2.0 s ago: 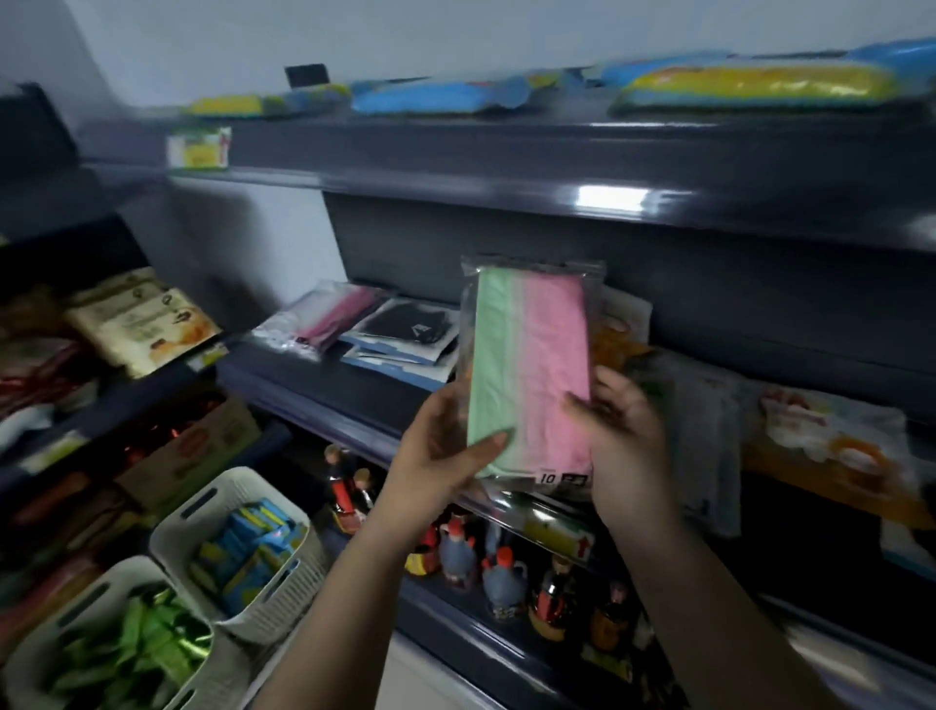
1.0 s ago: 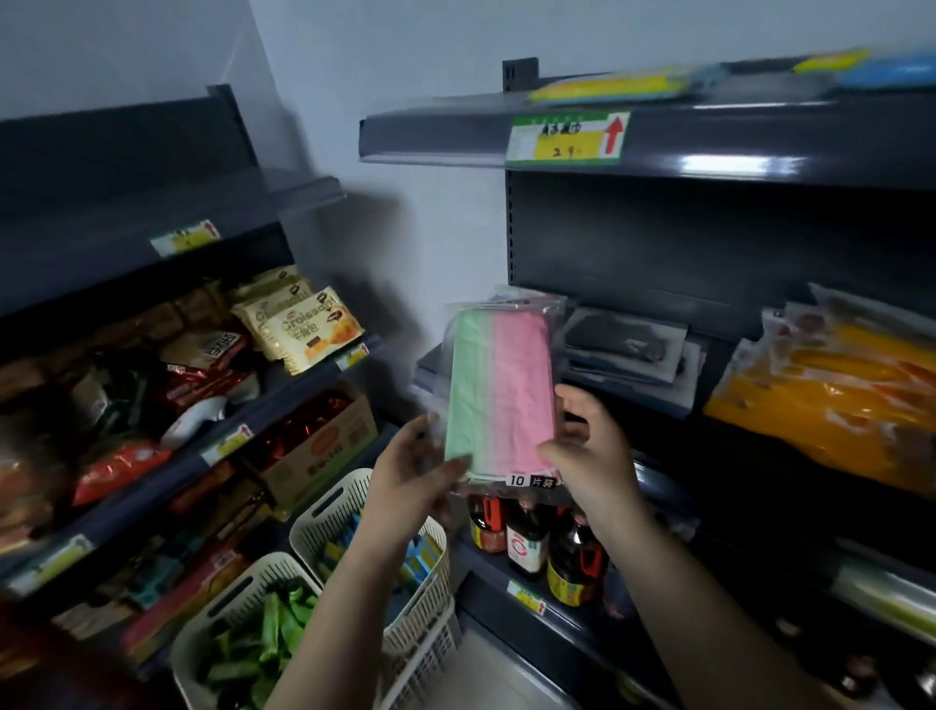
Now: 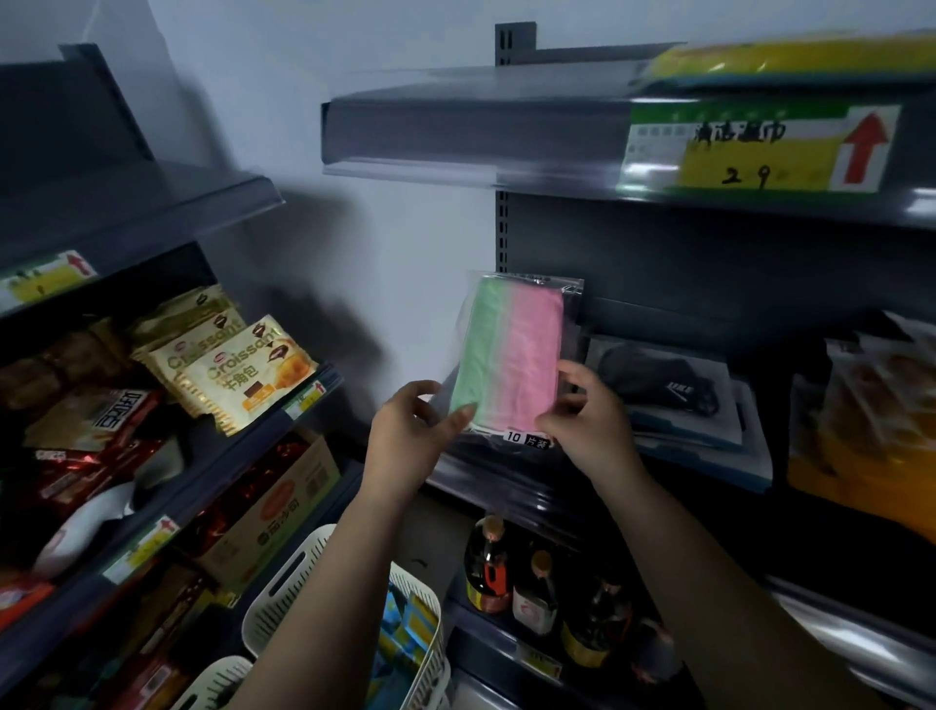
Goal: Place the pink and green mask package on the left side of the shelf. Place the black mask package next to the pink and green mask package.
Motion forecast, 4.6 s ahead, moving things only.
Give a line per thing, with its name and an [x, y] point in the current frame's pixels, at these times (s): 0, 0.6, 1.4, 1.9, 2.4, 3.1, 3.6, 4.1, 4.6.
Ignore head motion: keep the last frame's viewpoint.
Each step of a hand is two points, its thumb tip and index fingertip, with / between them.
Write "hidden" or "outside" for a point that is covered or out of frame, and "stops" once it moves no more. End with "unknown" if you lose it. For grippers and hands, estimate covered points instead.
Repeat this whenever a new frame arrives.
left hand: [472, 401]/[440, 382] [489, 375]/[461, 366] [643, 446]/[650, 398] outside outside outside outside outside outside
right hand: [543, 422]/[548, 363] [545, 386]/[560, 354] [707, 479]/[728, 439] outside outside outside outside outside outside

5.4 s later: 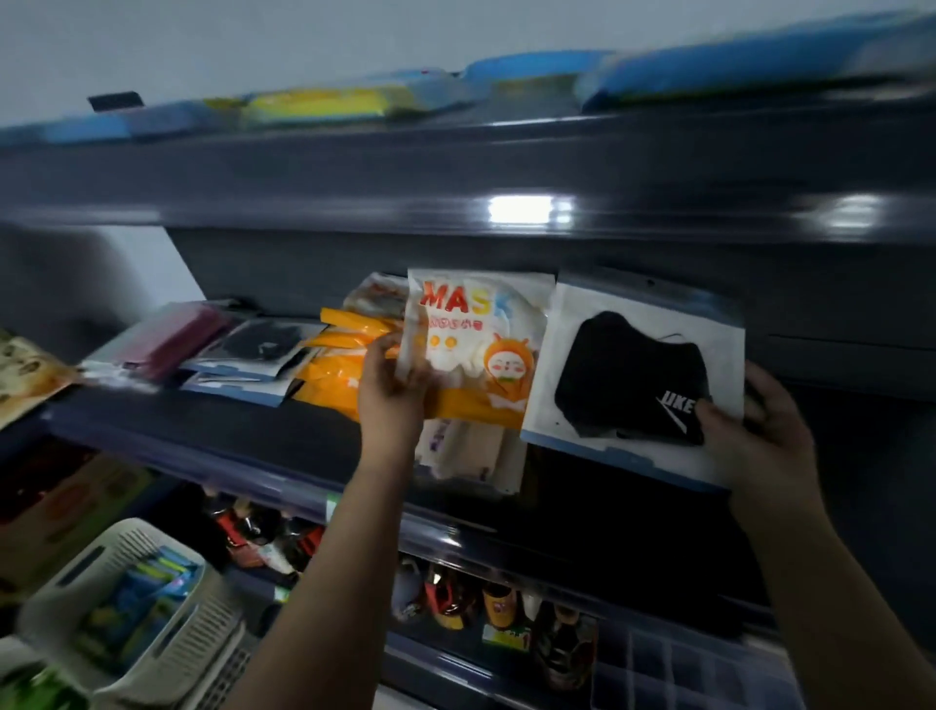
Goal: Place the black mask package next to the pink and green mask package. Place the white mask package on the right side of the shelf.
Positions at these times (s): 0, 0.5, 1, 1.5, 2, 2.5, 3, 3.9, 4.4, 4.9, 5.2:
black mask package: [633, 378] [490, 335] [448, 342] [352, 372] [265, 383] [247, 349] [258, 361] stops
orange cartoon mask package: [475, 345] [378, 285] [370, 299] [390, 299] [411, 298] stops
white face mask packages: [471, 454] [471, 454] [471, 454] [471, 454] [471, 454] [471, 454] [471, 454] [471, 454] [469, 410] [488, 413] [491, 413]
left hand: [425, 362]/[416, 337] [334, 279]/[322, 264] [321, 274]/[322, 275] [253, 349]/[265, 343] [187, 402]/[175, 380] [169, 380]/[169, 345] [196, 386]/[205, 358] [295, 400]/[314, 368] [435, 450]/[439, 414] [472, 428]/[461, 392] [476, 423]/[467, 385]
right hand: [700, 407]/[720, 366] [526, 358]/[548, 322] [468, 351]/[495, 321] [375, 387]/[408, 346] [234, 434]/[300, 360] [230, 383]/[268, 346] [221, 387]/[262, 359] [326, 433]/[350, 410] [476, 484]/[506, 446] [496, 446]/[542, 408] [483, 418]/[553, 394]

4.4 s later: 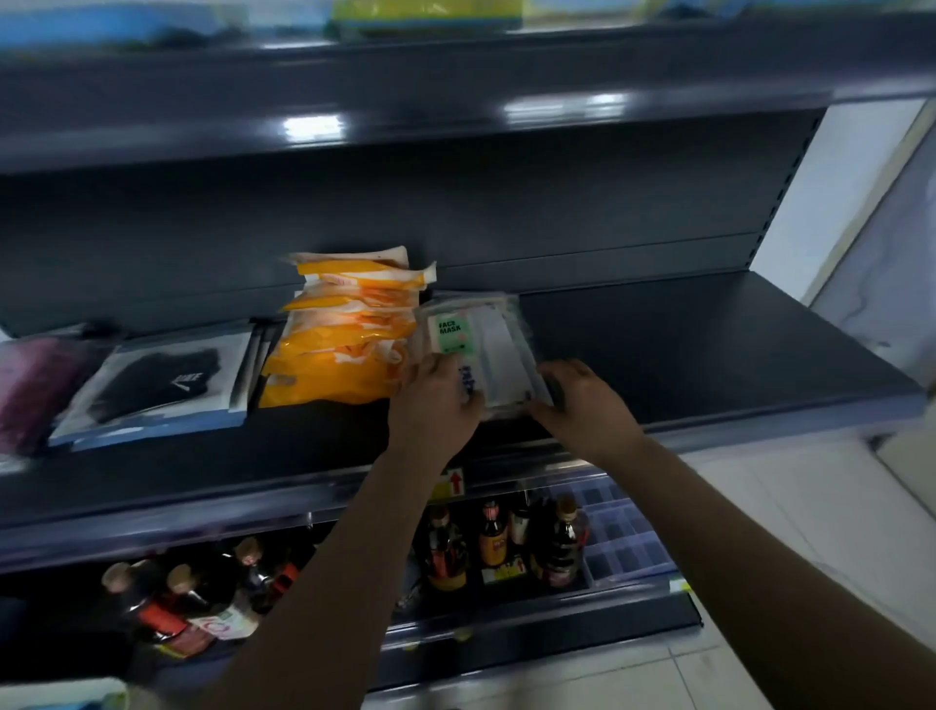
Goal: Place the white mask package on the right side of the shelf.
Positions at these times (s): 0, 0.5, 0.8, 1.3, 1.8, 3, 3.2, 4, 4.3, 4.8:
white face mask packages: [480, 351] [483, 355] [482, 354] [481, 347] [559, 324] [756, 256] [751, 264] [758, 261] [759, 294] [771, 305]
left hand: [477, 391]/[460, 361] [488, 367]/[456, 342] [487, 363]/[456, 335] [484, 359]/[452, 339] [547, 338]/[494, 331] [741, 294]/[678, 234] [735, 316]/[675, 258] [737, 335]/[693, 273] [746, 332]/[716, 307] [755, 337]/[722, 324]
right hand: [528, 405]/[534, 368] [515, 375]/[533, 335] [495, 355]/[530, 324] [483, 352]/[482, 350] [577, 336]/[569, 322] [750, 304]/[785, 230] [744, 323]/[782, 246] [755, 329]/[770, 270] [765, 324]/[771, 298] [774, 330]/[786, 315]

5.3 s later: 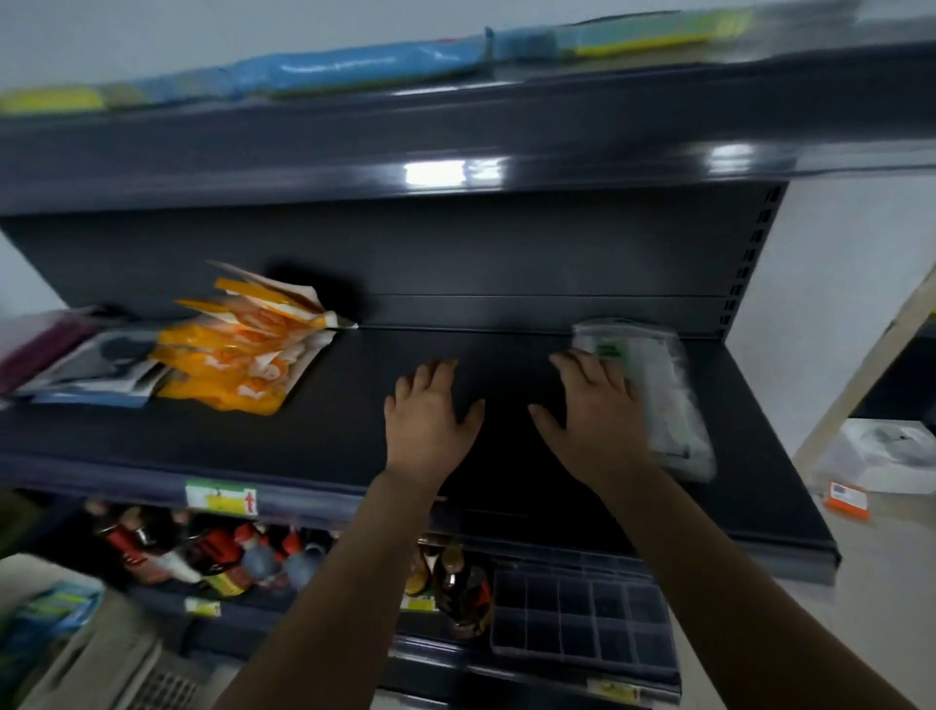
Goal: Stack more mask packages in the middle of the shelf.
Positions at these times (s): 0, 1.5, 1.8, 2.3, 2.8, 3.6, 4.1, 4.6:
black mask package: [102, 362] [102, 362] [112, 357] [127, 352] [110, 344] [158, 353] [300, 379] [395, 394]
stack of black mask packages: [102, 381] [102, 381] [114, 369] [133, 369] [112, 359] [154, 324] [300, 351] [402, 366]
left hand: [481, 397]/[450, 354] [15, 411]/[3, 374] [61, 388]/[52, 362] [74, 387]/[77, 363] [58, 382]/[62, 350] [89, 392]/[59, 333] [227, 423]/[193, 350] [327, 400]/[313, 329]
right hand: [531, 401]/[552, 349] [47, 400]/[100, 364] [88, 390]/[130, 368] [105, 358]/[157, 369] [71, 372]/[93, 356] [135, 413]/[165, 372] [289, 445]/[331, 396] [385, 434]/[446, 374]

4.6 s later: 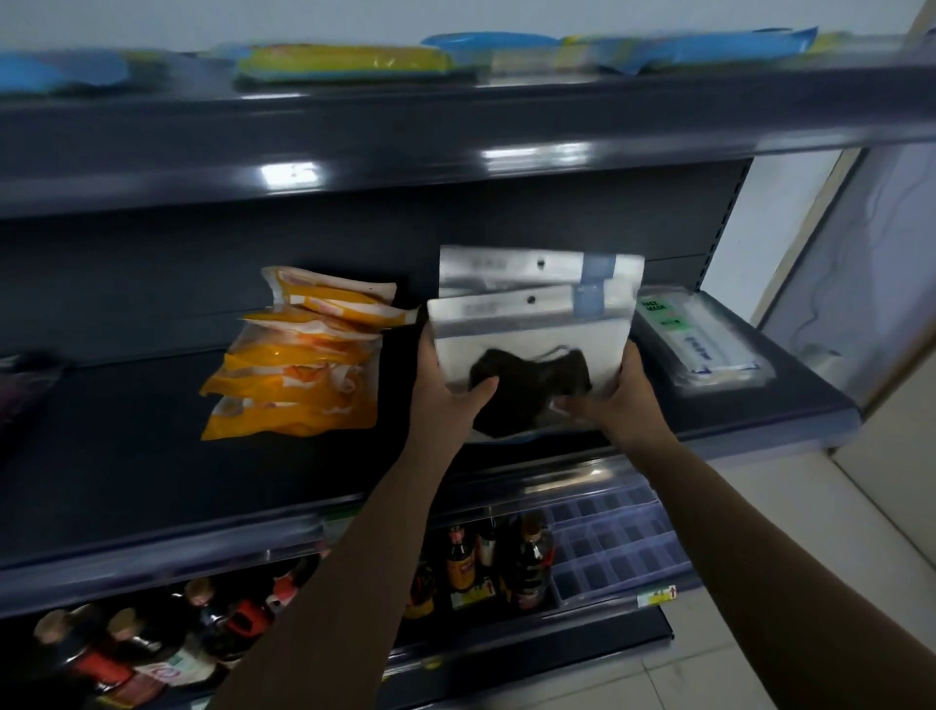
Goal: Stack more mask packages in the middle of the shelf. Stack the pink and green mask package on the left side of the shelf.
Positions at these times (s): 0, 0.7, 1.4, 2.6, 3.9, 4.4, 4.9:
pink and green mask package: [18, 392] [18, 392] [18, 392] [18, 392] [18, 392] [18, 392] outside
black mask package: [532, 369] [522, 340] [528, 332] [521, 350] hidden hidden hidden
stack of black mask packages: [535, 341] [523, 334] [528, 332] [521, 356] hidden hidden hidden
left hand: [501, 383]/[444, 320] [482, 377]/[443, 324] [507, 376]/[474, 334] [529, 389]/[503, 352] outside outside outside
right hand: [555, 403]/[594, 337] [543, 378]/[576, 324] [552, 372]/[577, 347] [531, 394]/[524, 344] outside outside outside

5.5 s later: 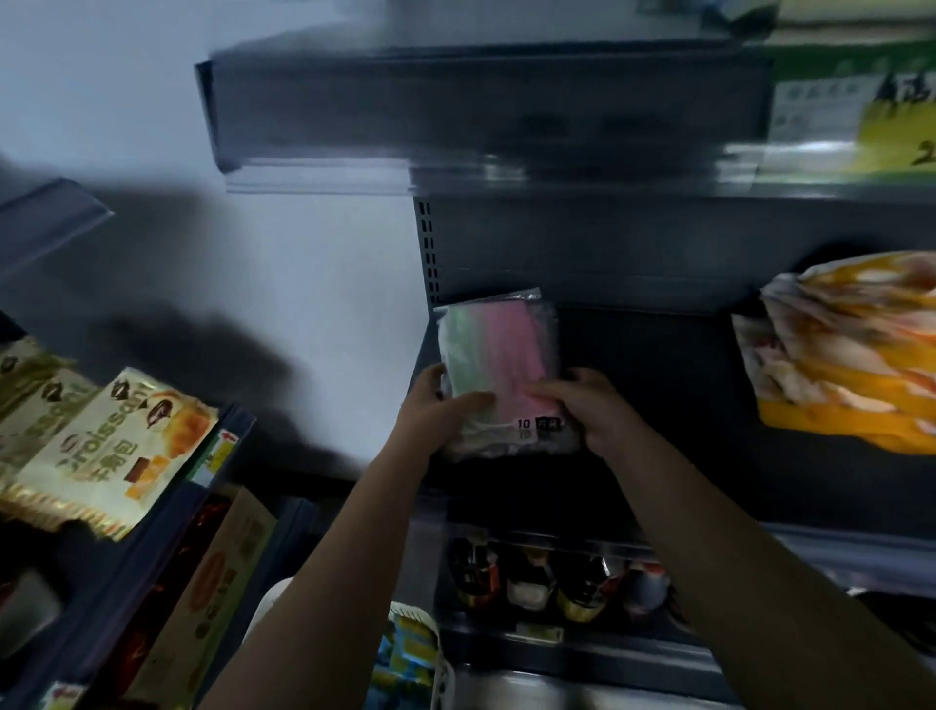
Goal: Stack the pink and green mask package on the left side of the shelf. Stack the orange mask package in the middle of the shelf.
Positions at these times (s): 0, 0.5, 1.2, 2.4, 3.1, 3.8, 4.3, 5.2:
pink and green mask package: [497, 366] [548, 341] [599, 369] [598, 352] [600, 358] [571, 355] stops
stack of pink and green mask packages: [506, 433] [551, 350] [610, 355] [601, 359] [589, 408] [548, 423] stops
orange cartoon mask package: hidden hidden hidden hidden hidden hidden outside [932, 311]
pile of orange mask packages: [848, 351] [848, 351] [848, 351] [848, 351] [848, 351] [848, 351] [848, 351] [874, 389]
left hand: [493, 399]/[461, 371] [563, 389]/[513, 328] [621, 391]/[540, 304] [588, 396]/[560, 360] [586, 371]/[569, 363] [784, 318]/[748, 273] outside/[931, 219] [906, 359]/[901, 303]
right hand: [513, 388]/[533, 383] [591, 408]/[617, 342] [618, 403]/[670, 326] [634, 391]/[662, 347] [611, 474]/[614, 376] [829, 373]/[831, 319] outside outside

